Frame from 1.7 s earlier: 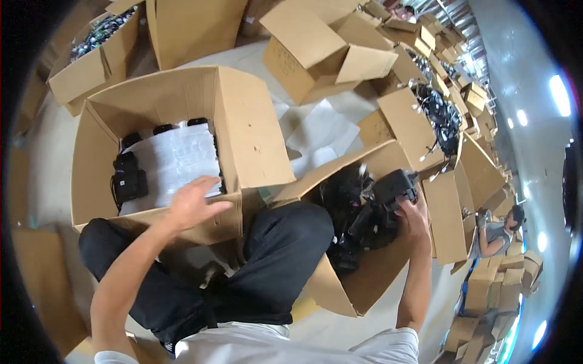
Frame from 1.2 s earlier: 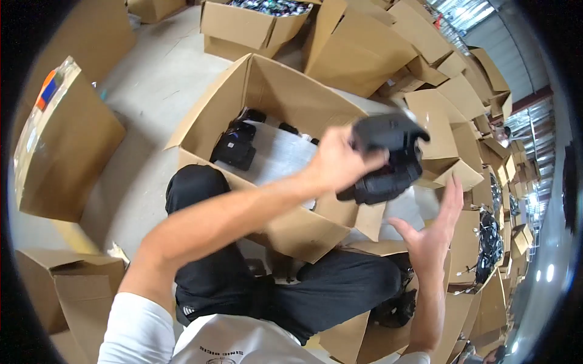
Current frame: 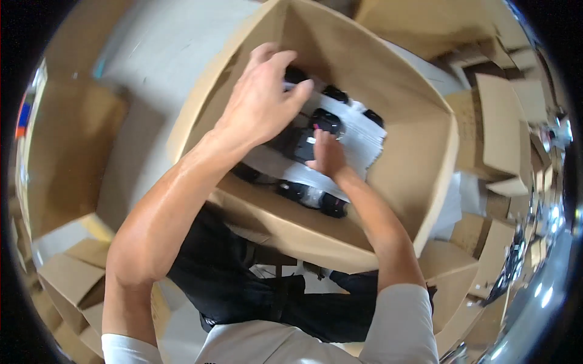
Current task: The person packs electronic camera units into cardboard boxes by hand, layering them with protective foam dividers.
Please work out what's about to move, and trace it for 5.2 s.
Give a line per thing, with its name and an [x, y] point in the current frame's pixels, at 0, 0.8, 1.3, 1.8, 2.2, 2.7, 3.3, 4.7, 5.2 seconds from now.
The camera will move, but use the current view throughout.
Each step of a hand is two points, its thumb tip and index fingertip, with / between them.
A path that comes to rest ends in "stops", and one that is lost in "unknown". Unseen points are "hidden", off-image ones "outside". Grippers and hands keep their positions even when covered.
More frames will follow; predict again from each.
black camera unit with cable: hidden [414, 300] [414, 300] [473, 307] [453, 260] [360, 170] [346, 177] [351, 165] [351, 165]
black camera unit with cable: hidden hidden hidden hidden hidden hidden hidden [415, 300] [396, 281]
left hand: [305, 84]/[287, 56] [348, 248]/[349, 230] [358, 253]/[352, 232] [408, 282]/[406, 248] [463, 218]/[457, 193] [420, 110]/[406, 101] [370, 83]/[347, 65] [343, 263]/[344, 247] [345, 255]/[345, 235]
right hand: [309, 160]/[318, 134] [416, 296]/[415, 303] [403, 299]/[407, 302] [469, 325]/[467, 317] [466, 293]/[519, 280] [385, 188]/[390, 147] [351, 189]/[358, 167] [429, 298]/[426, 302] [380, 288]/[385, 289]

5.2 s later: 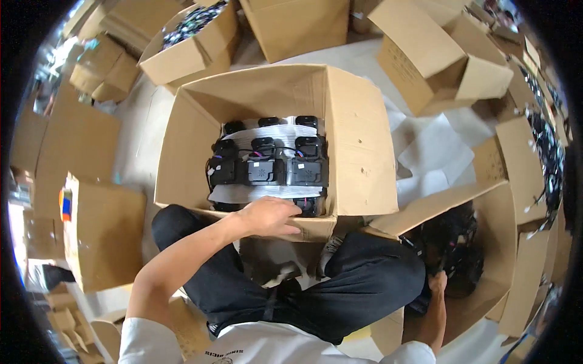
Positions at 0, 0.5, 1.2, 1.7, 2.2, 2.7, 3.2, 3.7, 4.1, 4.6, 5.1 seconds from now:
black camera unit with cable: [445, 261] [490, 258] [221, 146] [268, 67] [245, 129] [237, 132] [231, 129] stops
black camera unit with cable: hidden hidden hidden hidden hidden hidden hidden [473, 266] [431, 243] [260, 99] [286, 120]
left hand: [297, 230]/[297, 214] [313, 229]/[306, 211] [174, 126]/[218, 109] [243, 130]/[252, 126] [234, 162]/[234, 159] [243, 174]/[252, 166] [294, 239]/[297, 217] [299, 224]/[298, 203] [403, 248]/[436, 195] [217, 100]/[227, 105] [162, 125]/[169, 120]
right hand: [429, 275]/[436, 275] [500, 279]/[502, 273] [305, 210]/[308, 171] [295, 55]/[310, 58] [251, 127]/[255, 128] [236, 135]/[250, 137] [498, 193]/[503, 188] [474, 277]/[484, 281] [452, 261]/[464, 216] [281, 96]/[296, 90] [292, 125]/[306, 134]

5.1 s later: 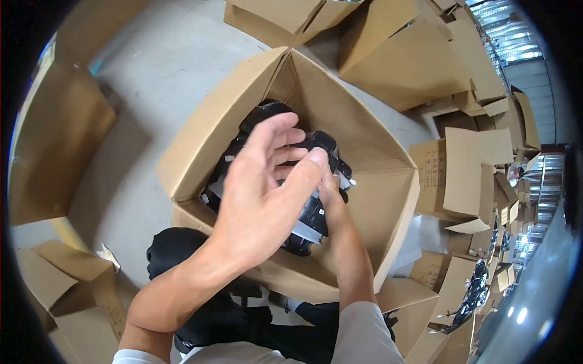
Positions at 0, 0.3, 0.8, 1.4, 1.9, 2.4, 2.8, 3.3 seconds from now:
black camera unit with cable: hidden hidden [388, 330] [381, 331] [457, 323] [444, 267] [414, 211] [347, 178]
left hand: [320, 153]/[296, 121] [322, 158]/[307, 134] [305, 282]/[315, 266] [321, 286]/[323, 268] [431, 326]/[426, 296] [407, 250]/[415, 214] [326, 176]/[300, 146] [326, 200]/[304, 158]
right hand: [322, 159]/[321, 169] [325, 165]/[328, 175] [431, 305]/[430, 302] [388, 337]/[389, 339] [439, 318]/[441, 313] [448, 270]/[448, 241] [422, 219]/[428, 208] [360, 186]/[356, 188]

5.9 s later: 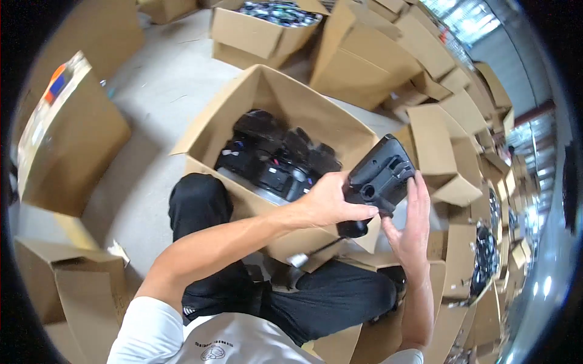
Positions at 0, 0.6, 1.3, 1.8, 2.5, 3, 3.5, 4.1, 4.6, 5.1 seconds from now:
black camera unit with cable: [378, 179] [278, 128] [230, 175] [231, 163] stops
black camera unit with cable: hidden hidden hidden hidden [340, 279] [357, 287] [441, 280] [348, 111] [282, 188] [273, 198]
left hand: [373, 215]/[374, 188] [328, 213]/[331, 191] [318, 185]/[319, 161] [307, 189]/[312, 174] [300, 234]/[305, 215] [307, 239]/[307, 220] [318, 243]/[317, 223] [344, 127]/[338, 99] [275, 90]/[262, 83] [281, 97]/[269, 89]
right hand: [390, 218]/[413, 177] [313, 151]/[321, 128] [245, 179]/[246, 178] [331, 167]/[328, 164] [338, 291]/[335, 298] [343, 284]/[348, 281] [449, 288]/[451, 287] [365, 145]/[390, 118] [290, 186]/[291, 183] [280, 197]/[278, 196]

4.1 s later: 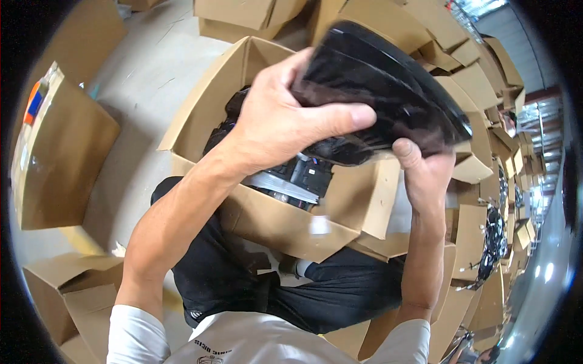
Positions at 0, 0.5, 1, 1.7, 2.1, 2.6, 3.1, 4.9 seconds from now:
black camera unit with cable: [378, 96] [288, 178] [276, 186] [268, 172] stops
black camera unit with cable: [361, 314] [361, 314] [361, 314] [361, 314] [332, 312] [350, 312] [458, 268] [355, 209]
left hand: [371, 118]/[359, 76] [270, 64]/[253, 55] [278, 71]/[262, 62] [303, 230]/[314, 211] [313, 225]/[320, 207] [316, 228]/[322, 209] [398, 252]/[397, 228] [308, 94]/[297, 76]
right hand: [395, 140]/[422, 102] [294, 171]/[295, 166] [283, 180]/[281, 178] [389, 297]/[382, 302] [329, 312]/[332, 312] [345, 313]/[350, 314] [449, 268]/[451, 254] [345, 186]/[352, 177]

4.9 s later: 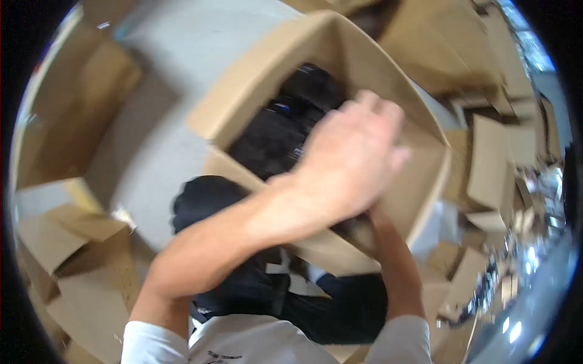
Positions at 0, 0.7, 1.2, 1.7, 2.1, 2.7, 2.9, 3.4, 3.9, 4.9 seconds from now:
black camera unit with cable: [351, 221] [314, 202] stops
white foam sheet: [439, 223] [439, 223] [408, 216] [415, 211] [452, 206] [353, 143] [306, 90] [264, 112] [265, 122] [333, 154]
left hand: [396, 149]/[389, 121] [318, 151]/[316, 122] [300, 247]/[295, 228] [302, 252]/[305, 224] [313, 247]/[307, 225] [298, 127]/[285, 113] [246, 116]/[242, 110] [226, 121]/[228, 100] [206, 122]/[218, 93] [299, 245]/[299, 230]
right hand: [345, 196]/[354, 188] [380, 176]/[391, 165] [377, 222]/[378, 222] [393, 211]/[392, 213] [457, 192]/[455, 187] [283, 192]/[279, 179] [277, 176]/[272, 170] [258, 142]/[260, 148] [285, 142]/[286, 143] [446, 232]/[443, 230]

